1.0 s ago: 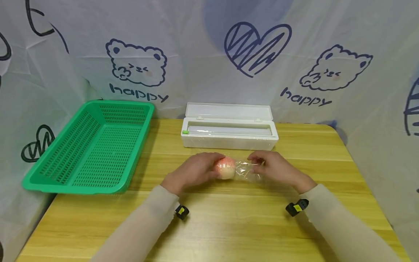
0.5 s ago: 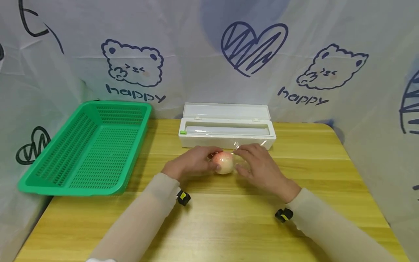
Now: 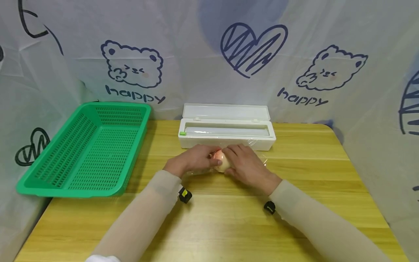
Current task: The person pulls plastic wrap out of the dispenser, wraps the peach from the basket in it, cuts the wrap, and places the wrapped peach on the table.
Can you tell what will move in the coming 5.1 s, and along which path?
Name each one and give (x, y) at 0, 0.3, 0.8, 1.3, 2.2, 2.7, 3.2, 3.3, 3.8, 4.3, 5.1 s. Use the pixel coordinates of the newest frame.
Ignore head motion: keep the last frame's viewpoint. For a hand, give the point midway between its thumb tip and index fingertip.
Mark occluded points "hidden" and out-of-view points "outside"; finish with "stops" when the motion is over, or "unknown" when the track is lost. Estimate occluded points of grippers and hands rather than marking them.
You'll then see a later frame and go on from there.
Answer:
pink and yellow peach: (221, 162) (221, 159) (222, 156) (222, 155) (220, 154) stops
clear plastic wrap sheet: (224, 160) (221, 158) (219, 155) (221, 154) (212, 153) (210, 154) (207, 153) stops
left hand: (220, 155) (214, 155) (201, 146) (217, 151) (203, 145) (192, 139) (184, 132) stops
right hand: (222, 159) (222, 156) (223, 153) (221, 151) (219, 151) (219, 151) (213, 146) (211, 145) (208, 143) (190, 134) (184, 133)

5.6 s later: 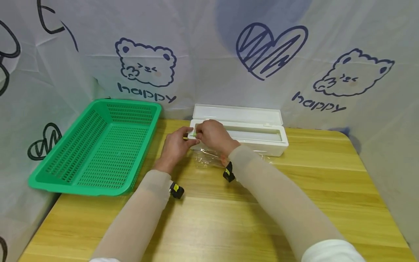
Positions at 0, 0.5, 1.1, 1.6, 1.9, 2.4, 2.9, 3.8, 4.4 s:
pink and yellow peach: (227, 159) (227, 159) (227, 159) (227, 159) (227, 159) (227, 159) (227, 159) (232, 162) (234, 178)
clear plastic wrap sheet: (216, 159) (216, 159) (216, 159) (216, 159) (216, 159) (216, 159) (216, 159) (228, 163) (246, 186)
small green slide cutter: (192, 136) (203, 136) (230, 137) (260, 139) (278, 141) (283, 142) stops
left hand: (195, 134) (195, 134) (195, 134) (195, 134) (195, 134) (195, 134) (195, 134) (192, 131) (228, 176)
right hand: (196, 136) (203, 136) (227, 137) (256, 140) (273, 142) (279, 142) (239, 151) (232, 160) (229, 171)

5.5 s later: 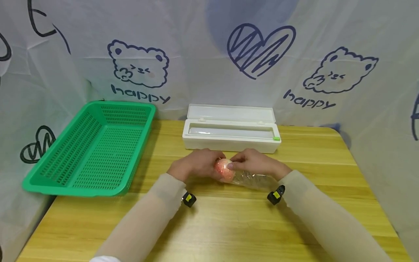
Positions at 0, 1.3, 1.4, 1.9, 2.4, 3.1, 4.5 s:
pink and yellow peach: (225, 170) (229, 174) (229, 174) (228, 172) (228, 173) (220, 176) (215, 175)
clear plastic wrap sheet: (236, 175) (224, 171) (224, 171) (222, 169) (222, 169) (222, 175) (221, 177)
left hand: (223, 169) (202, 142) (199, 142) (199, 150) (200, 148) (211, 160) (219, 163)
right hand: (225, 165) (228, 173) (228, 173) (224, 172) (224, 173) (219, 175) (214, 175)

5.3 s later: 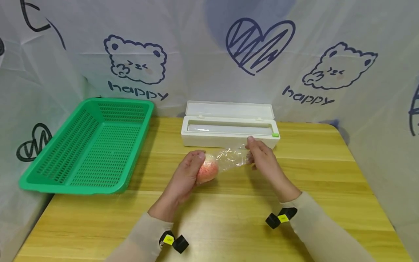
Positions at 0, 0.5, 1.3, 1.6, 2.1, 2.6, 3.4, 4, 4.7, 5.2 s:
pink and yellow peach: (206, 168) (211, 171) (212, 172) (214, 172) (220, 171) (225, 173) (222, 176) (222, 170) (216, 164) (209, 162)
clear plastic wrap sheet: (224, 161) (226, 165) (225, 167) (223, 169) (223, 169) (225, 172) (222, 176) (222, 170) (216, 164) (207, 161)
left hand: (204, 152) (210, 159) (212, 161) (215, 160) (217, 160) (216, 165) (220, 159) (215, 155) (208, 149) (201, 144)
right hand: (244, 143) (245, 143) (240, 148) (233, 152) (229, 155) (221, 153) (218, 154) (220, 148) (219, 146) (207, 158)

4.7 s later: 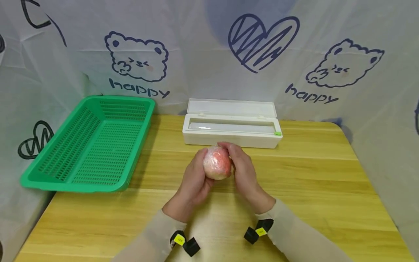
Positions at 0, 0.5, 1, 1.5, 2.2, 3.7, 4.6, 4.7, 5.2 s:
pink and yellow peach: (217, 163) (210, 161) (211, 164) (217, 168) (219, 170) stops
clear plastic wrap sheet: (217, 163) (209, 160) (211, 163) (217, 168) (219, 170) (221, 168) stops
left hand: (210, 148) (202, 143) (205, 146) (213, 148) (215, 151) (219, 152) (219, 150) (219, 151) (215, 151)
right hand: (221, 145) (208, 157) (220, 148) (215, 146) (217, 148) (218, 148) (219, 150) (220, 150) (214, 147)

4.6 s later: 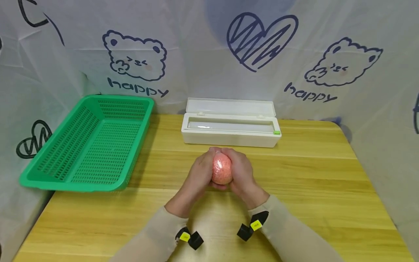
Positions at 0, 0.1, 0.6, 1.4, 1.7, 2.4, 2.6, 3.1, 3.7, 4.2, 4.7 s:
pink and yellow peach: (222, 169) (222, 169) (220, 168) (214, 161) (220, 160) (219, 164) (220, 165) (220, 159) (222, 157) stops
clear plastic wrap sheet: (222, 169) (222, 169) (220, 167) (214, 161) (220, 160) (219, 164) (220, 165) (220, 159) (222, 157) stops
left hand: (218, 149) (218, 150) (214, 150) (208, 146) (212, 141) (207, 139) (211, 140) (213, 146) (211, 145) (213, 147) (215, 142)
right hand: (218, 149) (218, 149) (212, 146) (218, 140) (221, 144) (219, 142) (218, 143) (220, 141) (223, 137) (225, 142) (224, 133)

